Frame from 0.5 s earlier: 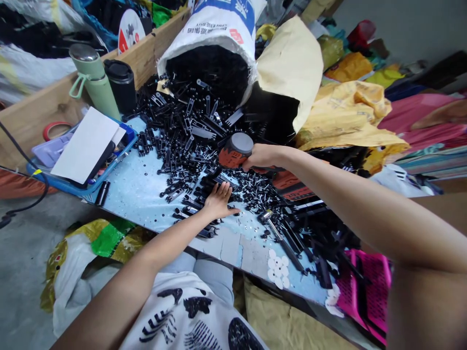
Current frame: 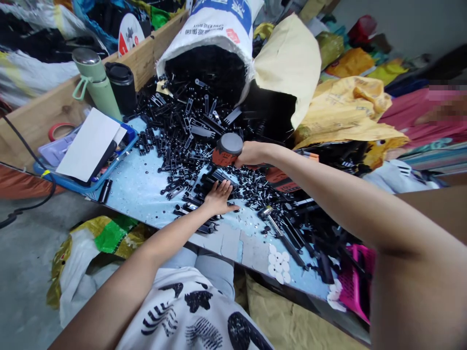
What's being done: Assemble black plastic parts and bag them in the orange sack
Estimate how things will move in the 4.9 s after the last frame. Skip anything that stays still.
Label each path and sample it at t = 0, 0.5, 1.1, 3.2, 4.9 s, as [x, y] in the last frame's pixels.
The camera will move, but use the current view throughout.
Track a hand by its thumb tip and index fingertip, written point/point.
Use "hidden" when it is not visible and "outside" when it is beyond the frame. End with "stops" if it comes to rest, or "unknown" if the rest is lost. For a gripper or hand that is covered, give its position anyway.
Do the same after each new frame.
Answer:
orange and grey cordless drill: hidden hidden [243, 190] hidden [277, 239]
left hand: [240, 208]/[232, 187] [240, 210]/[233, 188] [230, 235]/[223, 208] [223, 191]/[226, 179] [209, 237]/[213, 214]

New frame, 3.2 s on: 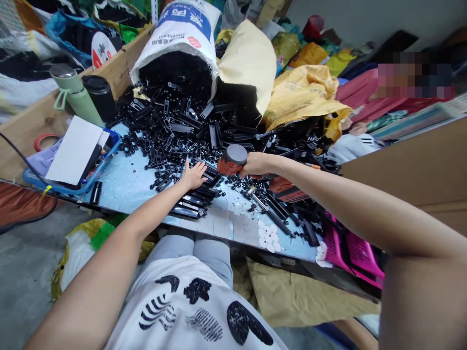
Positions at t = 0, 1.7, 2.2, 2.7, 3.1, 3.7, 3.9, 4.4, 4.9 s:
orange and grey cordless drill: hidden [251, 200] [291, 215] [324, 227] stops
bunch of assembled black plastic arms: [196, 196] [196, 196] [196, 196] [196, 196] [196, 196] [196, 196] [194, 192] [195, 196] [199, 207]
left hand: [207, 178]/[208, 167] [200, 220]/[200, 198] [202, 217]/[202, 197] [206, 216]/[200, 212] [194, 214]/[191, 210] [180, 209]/[178, 207] [182, 214]/[179, 210] [192, 204]/[194, 207] [194, 216]/[194, 212]

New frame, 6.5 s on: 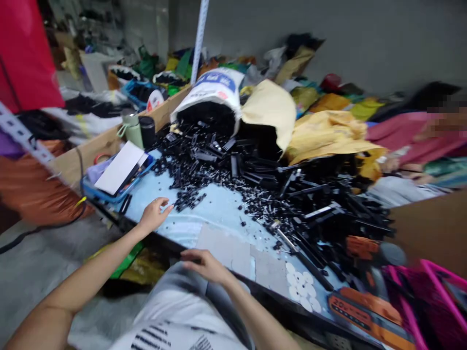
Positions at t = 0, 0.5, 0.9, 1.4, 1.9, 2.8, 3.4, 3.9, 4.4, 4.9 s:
wide black plastic hinge arm: hidden hidden hidden [245, 165] [232, 215] [240, 241] [239, 258] [256, 239] [253, 238] [240, 243]
short black plastic ball-end link: hidden hidden hidden hidden [197, 136] hidden [231, 205] [239, 234] [244, 227] [223, 228]
left hand: [170, 207]/[169, 203] [214, 162]/[217, 158] [213, 161]/[214, 157] [198, 149]/[193, 144] [200, 137]/[196, 134] unknown
right hand: [183, 265]/[179, 255] [229, 224]/[225, 225] [243, 169]/[243, 168] [248, 166]/[250, 163] [245, 215]/[238, 209] [242, 224]/[233, 215] [235, 247]/[225, 240] [250, 240]/[248, 223] [252, 236]/[254, 218] [244, 224]/[242, 213]

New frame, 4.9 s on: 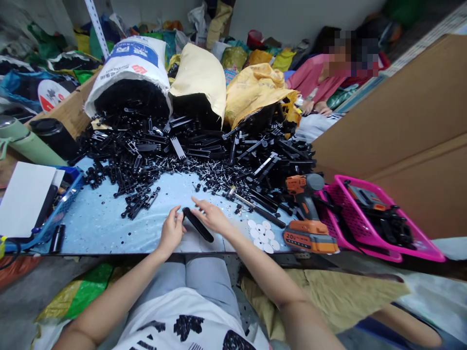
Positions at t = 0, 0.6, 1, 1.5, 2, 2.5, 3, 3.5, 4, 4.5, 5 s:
wide black plastic hinge arm: [199, 226] [187, 227] [182, 213] [182, 226] [178, 227] [178, 227] [184, 223] [186, 225] [183, 225] [187, 226] [187, 225]
short black plastic ball-end link: [180, 218] hidden hidden hidden hidden hidden hidden [172, 238] [173, 238] [171, 235] [180, 242]
long black plastic forked arm: hidden hidden [208, 247] [205, 242] [205, 235] [205, 231] [213, 232] [215, 235] [214, 235] [219, 234] [219, 234]
left hand: [181, 215]/[181, 207] [181, 229]/[187, 220] [190, 210]/[191, 209] [194, 230]/[197, 220] [201, 241]/[195, 224] [201, 235]/[197, 223] [207, 228]/[206, 214] [187, 194]/[188, 194] [165, 219]/[168, 215] [174, 236]/[169, 236] [186, 219]/[189, 210]
right hand: [195, 207]/[193, 195] [256, 171]/[271, 157] [206, 238]/[195, 229] [211, 246]/[215, 241] [209, 237]/[212, 231] [209, 233]/[212, 228] [214, 231]/[214, 225] [210, 206]/[209, 203] [204, 229]/[199, 224] [170, 232]/[164, 221] [177, 242]/[180, 236]

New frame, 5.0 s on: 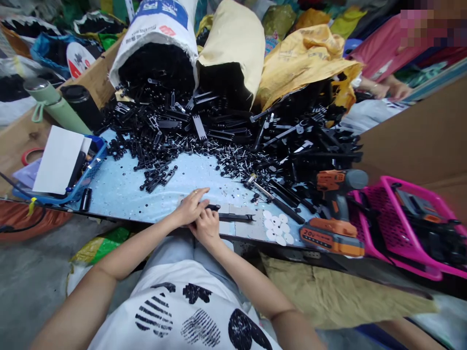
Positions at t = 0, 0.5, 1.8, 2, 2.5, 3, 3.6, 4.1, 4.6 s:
wide black plastic hinge arm: [203, 207] [203, 209] [197, 219] [194, 252] [221, 226] [195, 161] stops
long black plastic forked arm: [233, 218] [235, 218] [223, 227] [226, 264] [226, 230] [196, 166] stops
wide black plastic hinge arm: hidden hidden hidden hidden hidden [227, 140] [212, 196] [221, 189] [219, 198]
short black plastic ball-end link: hidden hidden hidden hidden hidden hidden [181, 181] [195, 199] [203, 201]
left hand: [203, 201]/[207, 192] [212, 211]/[216, 200] [206, 214]/[194, 214] [201, 246]/[193, 241] [215, 237]/[222, 206] [179, 151]/[180, 146] [186, 183]/[190, 177] [197, 200]/[194, 203] [207, 201]/[210, 191]
right hand: [191, 221]/[195, 216] [210, 222]/[212, 216] [225, 234]/[236, 227] [239, 274]/[241, 252] [217, 195]/[208, 185] [223, 139]/[225, 142] [216, 203]/[211, 192] [216, 191]/[215, 181] [215, 203]/[211, 187]

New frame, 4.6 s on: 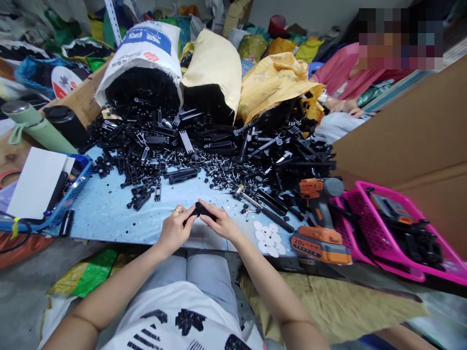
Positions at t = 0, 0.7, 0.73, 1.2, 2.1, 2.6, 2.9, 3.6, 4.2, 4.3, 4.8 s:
wide black plastic hinge arm: [206, 212] [208, 204] [207, 203] [198, 202] [187, 220] [184, 220] [183, 221] [183, 218] [188, 219] stops
short black plastic ball-end link: [190, 216] [193, 208] [193, 208] [190, 201] [179, 235] hidden hidden hidden [179, 230] stops
long black plastic forked arm: hidden hidden hidden hidden hidden [207, 234] [207, 231] [208, 227] [217, 228] [217, 228] [210, 229]
left hand: [194, 216]/[196, 205] [197, 209]/[199, 199] [196, 209]/[199, 197] [188, 203]/[193, 192] [190, 222]/[193, 213] [196, 223]/[201, 216] [204, 237]/[200, 217] [205, 229]/[204, 214] [181, 194]/[179, 197] [171, 203]/[169, 208] [172, 210]/[170, 211]
right hand: [201, 217]/[197, 200] [202, 210]/[199, 193] [202, 209]/[200, 192] [194, 208]/[194, 190] [235, 172]/[230, 170] [209, 238]/[213, 232] [207, 234]/[213, 230] [209, 229]/[215, 225] [217, 199]/[216, 198] [213, 210]/[213, 209] [207, 218]/[207, 222]

